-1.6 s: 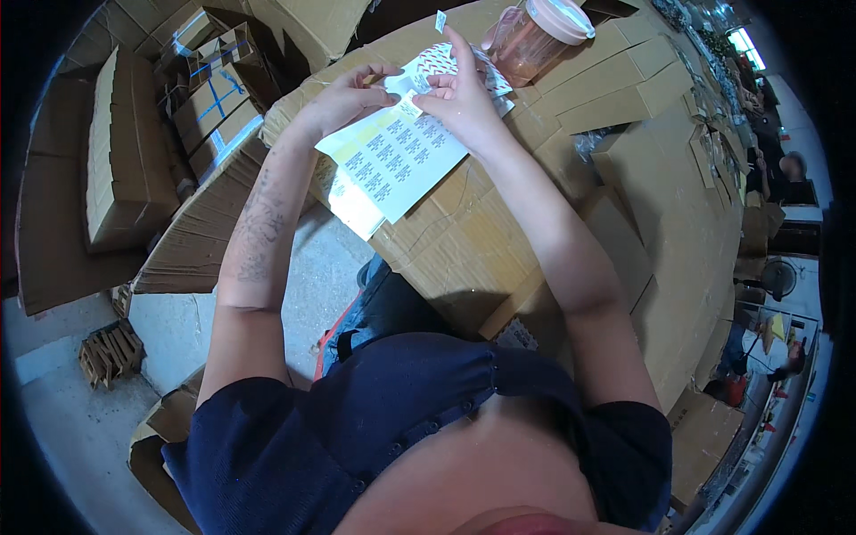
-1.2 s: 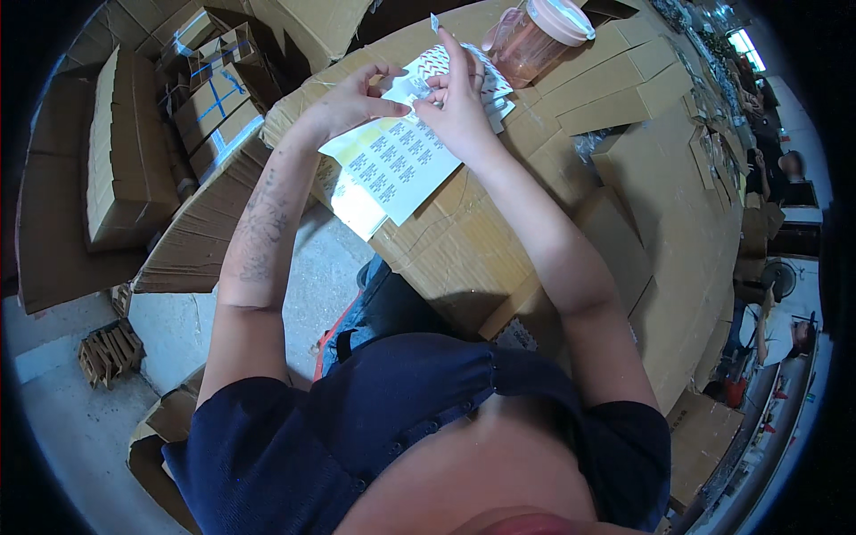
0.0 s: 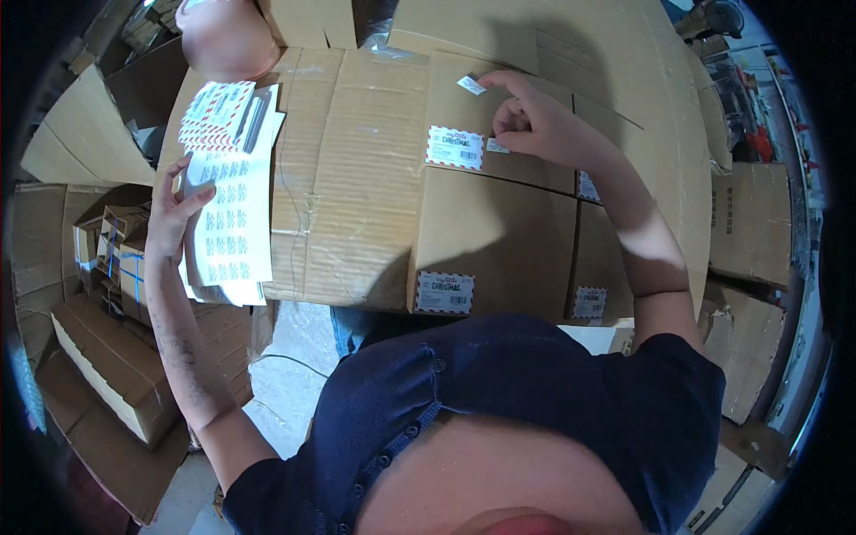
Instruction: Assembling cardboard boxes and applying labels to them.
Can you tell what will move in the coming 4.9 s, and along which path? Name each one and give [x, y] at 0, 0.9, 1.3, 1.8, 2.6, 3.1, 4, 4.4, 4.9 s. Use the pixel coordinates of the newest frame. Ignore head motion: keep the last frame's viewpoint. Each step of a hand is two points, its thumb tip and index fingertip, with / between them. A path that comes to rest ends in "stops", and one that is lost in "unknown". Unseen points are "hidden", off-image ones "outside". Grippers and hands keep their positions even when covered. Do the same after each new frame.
small white label: [471, 84] [479, 72] [513, 202] [499, 281] [484, 284] [488, 280] [482, 282] [484, 275] [486, 282]
left hand: [211, 190]/[193, 158] [208, 190]/[188, 158] [209, 188]/[196, 155] [206, 182]/[196, 157] [197, 182]/[187, 160] [195, 182]/[187, 161] [194, 185]/[187, 163] [196, 179]/[188, 158] [201, 187]/[193, 165]
right hand: [503, 138]/[484, 89] [496, 133]/[485, 74] [517, 220]/[517, 190] [503, 276]/[510, 270] [493, 282]/[502, 272] [497, 275]/[505, 266] [491, 280]/[500, 270] [489, 275]/[501, 265] [507, 264]/[531, 238]

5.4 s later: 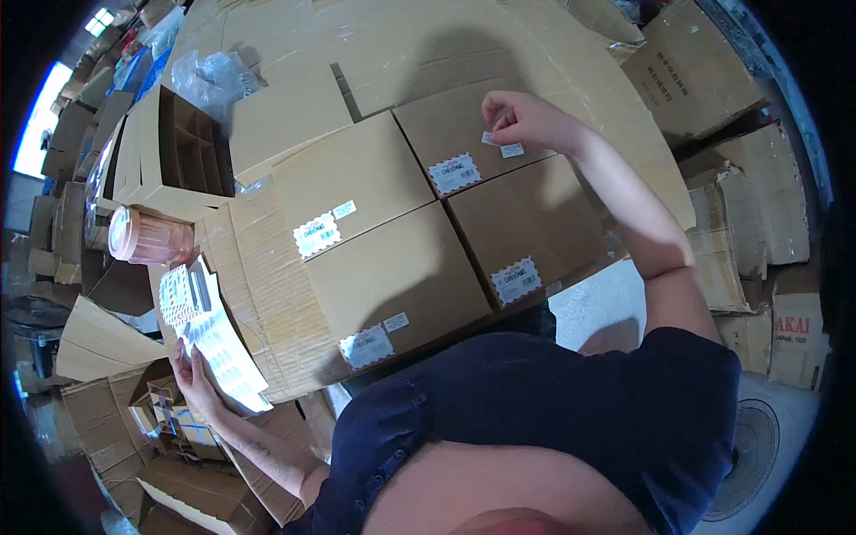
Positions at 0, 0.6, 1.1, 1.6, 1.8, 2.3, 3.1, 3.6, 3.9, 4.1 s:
small white label: [490, 139] [478, 159] [478, 158] [477, 161] [476, 156] stops
small white label: [512, 150] [500, 161] [499, 157] [510, 161] [518, 185] [538, 258] stops
right hand: [493, 140]/[492, 125] [479, 160]/[473, 136] [480, 157]/[465, 131] [477, 163]/[464, 126] [489, 141]/[487, 107] [548, 256]/[539, 233] stops

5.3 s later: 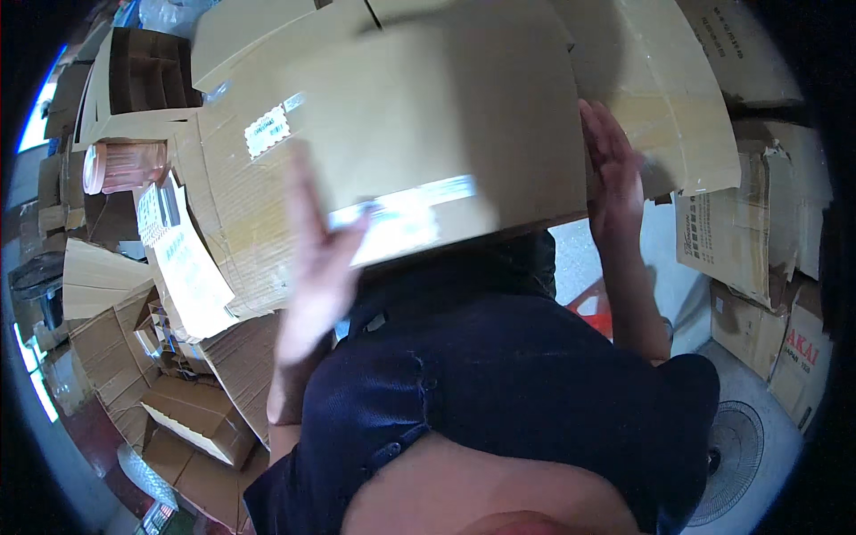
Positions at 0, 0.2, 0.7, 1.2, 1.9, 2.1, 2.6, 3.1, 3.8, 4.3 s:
small white label: [448, 189] [522, 185] [474, 1] outside outside [238, 42] [324, 21] outside outside outside
cardboard box with Christmas label: [428, 140] [515, 133] outside outside outside [266, 19] [340, 2] outside outside outside
cardboard box with Christmas label: [548, 134] [538, 234] [492, 57] [493, 41] [362, 9] [294, 95] [378, 78] [628, 7] outside outside
cardboard box with Christmas label: [455, 13] [455, 13] [479, 39] [499, 63] [368, 29] [308, 112] [388, 94] [622, 21] outside outside
cardboard box with Christmas label: [288, 74] [288, 74] [288, 74] [288, 74] [288, 74] [288, 74] [394, 104] [614, 33] outside outside
plain cardboard box: [247, 29] [247, 29] [247, 29] [247, 29] [247, 29] [247, 29] [247, 29] [247, 29] [247, 29] [271, 13]
left hand: [365, 241]/[305, 182] [452, 248]/[388, 141] [398, 27]/[379, 21] outside/[385, 16] [165, 9]/outside [159, 110]/[195, 86] [243, 111]/[304, 87] outside [290, 62]/[302, 51] [268, 60]/[215, 66]
right hand: [614, 157]/[596, 114] [671, 222]/[633, 135] outside outside outside [380, 10]/outside [507, 3]/[464, 9] [712, 29]/[674, 5] [728, 36]/[737, 37] [331, 4]/outside

